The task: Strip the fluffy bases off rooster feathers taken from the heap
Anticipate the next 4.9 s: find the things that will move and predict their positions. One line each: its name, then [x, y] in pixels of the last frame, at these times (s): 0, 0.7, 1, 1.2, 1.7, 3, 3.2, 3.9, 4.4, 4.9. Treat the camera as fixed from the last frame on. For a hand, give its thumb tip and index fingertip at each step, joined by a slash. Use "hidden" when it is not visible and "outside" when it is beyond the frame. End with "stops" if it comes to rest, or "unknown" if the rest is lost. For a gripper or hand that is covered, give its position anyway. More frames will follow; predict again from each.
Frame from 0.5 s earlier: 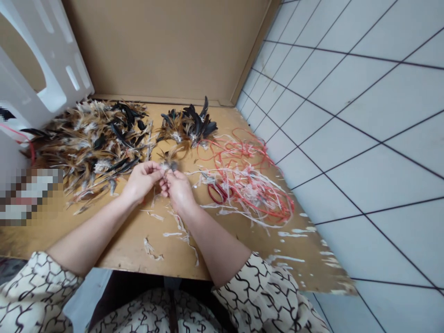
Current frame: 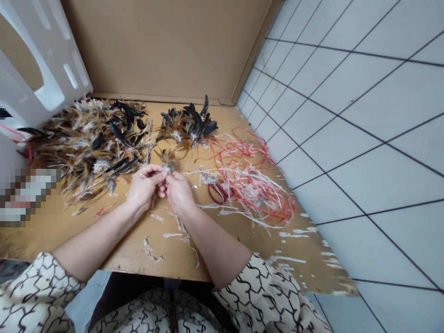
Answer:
small bunch of brown feathers: [169, 164] [180, 160] [178, 162] [178, 162] [178, 162] [176, 162] [176, 162] [179, 161] stops
left hand: [175, 172]/[164, 172] [158, 152]/[155, 150] [151, 149]/[150, 149] [153, 149]/[152, 148] [174, 166]/[164, 165] [141, 148]/[142, 148] [138, 140]/[137, 140] [149, 163]/[151, 159] [154, 169]/[159, 172] [146, 165]/[154, 167]
right hand: [160, 170]/[162, 173] [173, 163]/[174, 173] [172, 163]/[173, 174] [172, 164]/[172, 174] [172, 165]/[171, 172] [171, 168]/[171, 174] [171, 167]/[171, 173] [173, 166]/[173, 171] stops

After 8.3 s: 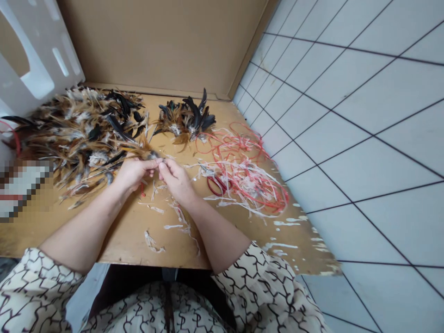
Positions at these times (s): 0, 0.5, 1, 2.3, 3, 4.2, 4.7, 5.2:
small bunch of brown feathers: [145, 154] [148, 154] [148, 153] [146, 156] [161, 160] [154, 157] [157, 157] [163, 165]
short white string: hidden hidden [164, 189] [164, 189] [164, 189] [164, 189] [163, 186] [167, 178]
right hand: [158, 163]/[160, 174] [159, 159]/[160, 172] [166, 153]/[163, 168] [159, 163]/[160, 171] [167, 164]/[164, 172] [177, 152]/[178, 158] [174, 185]/[170, 188] [176, 178]/[171, 179]

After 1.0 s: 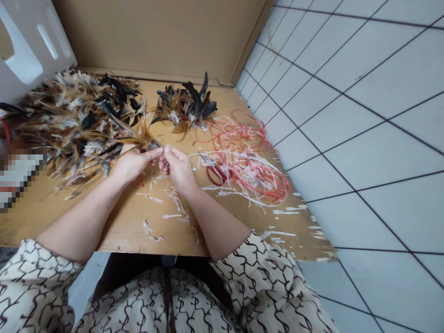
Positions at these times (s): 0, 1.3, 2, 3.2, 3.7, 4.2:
small bunch of brown feathers: [145, 142] [143, 144] [160, 148] [152, 146] [155, 145] [161, 154]
short white string: [160, 177] [160, 177] [160, 177] [160, 177] [162, 175] [166, 167]
right hand: [164, 140]/[162, 157] [158, 152]/[159, 160] [166, 153]/[163, 161] [176, 140]/[177, 145] [173, 174]/[169, 178] [175, 167]/[171, 168]

